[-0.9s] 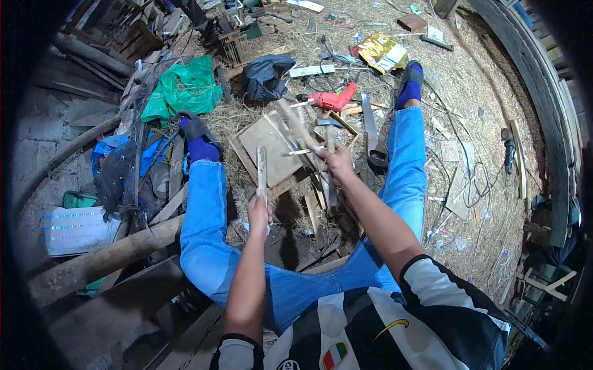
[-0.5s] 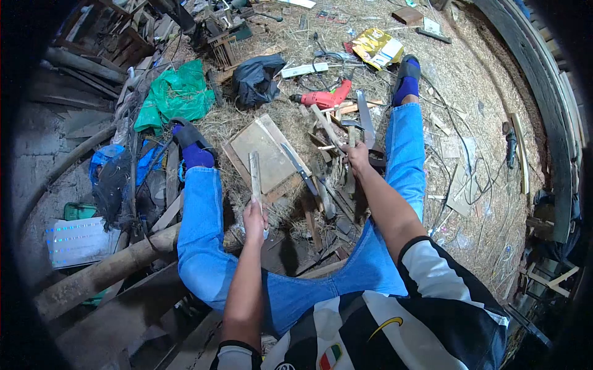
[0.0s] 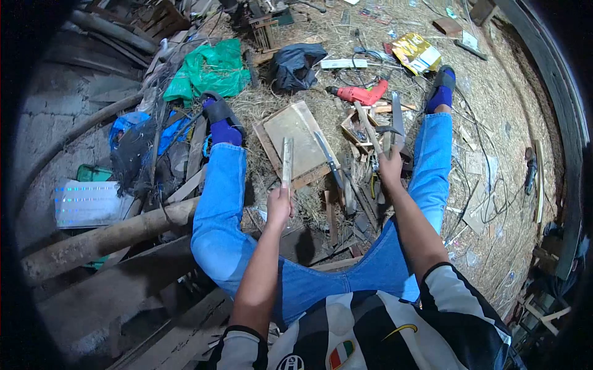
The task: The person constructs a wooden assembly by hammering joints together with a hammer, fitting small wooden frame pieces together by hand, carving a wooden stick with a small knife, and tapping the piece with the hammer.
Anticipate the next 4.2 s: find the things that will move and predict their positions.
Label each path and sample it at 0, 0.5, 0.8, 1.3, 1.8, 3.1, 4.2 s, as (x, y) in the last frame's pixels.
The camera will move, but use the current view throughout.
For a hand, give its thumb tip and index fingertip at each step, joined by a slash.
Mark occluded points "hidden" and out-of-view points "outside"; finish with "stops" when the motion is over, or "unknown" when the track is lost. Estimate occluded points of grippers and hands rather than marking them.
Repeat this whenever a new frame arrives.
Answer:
hammer with wooden handle: (386, 151) (330, 180) (311, 184) (307, 188) (310, 186) (298, 147) (301, 150)
flat pale wooden stick: (286, 164) (287, 173) (286, 176) (286, 176) (287, 176) (268, 170) (274, 179)
small black-handled knife: (330, 161) (330, 161) (330, 161) (330, 161) (330, 161) hidden (346, 148)
left hand: (284, 183)/(292, 195) (282, 190)/(291, 205) (287, 196)/(294, 203) (287, 194)/(293, 200) (287, 193)/(293, 202) (267, 190)/(279, 200) (263, 189)/(261, 206)
right hand: (380, 152)/(389, 146) (324, 188)/(328, 177) (307, 195)/(310, 184) (303, 198)/(305, 186) (301, 196)/(304, 185) (301, 159)/(299, 146) (346, 166)/(346, 161)

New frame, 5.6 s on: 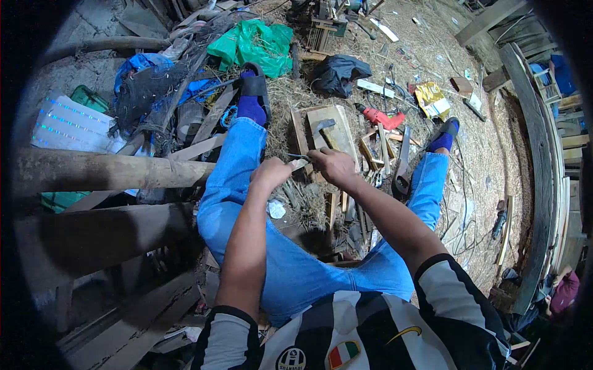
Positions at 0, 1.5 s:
flat pale wooden stick: (296, 165) (308, 161)
small black-handled knife: (304, 157) (370, 146)
right hand: (320, 162)/(312, 156) (367, 153)/(368, 153)

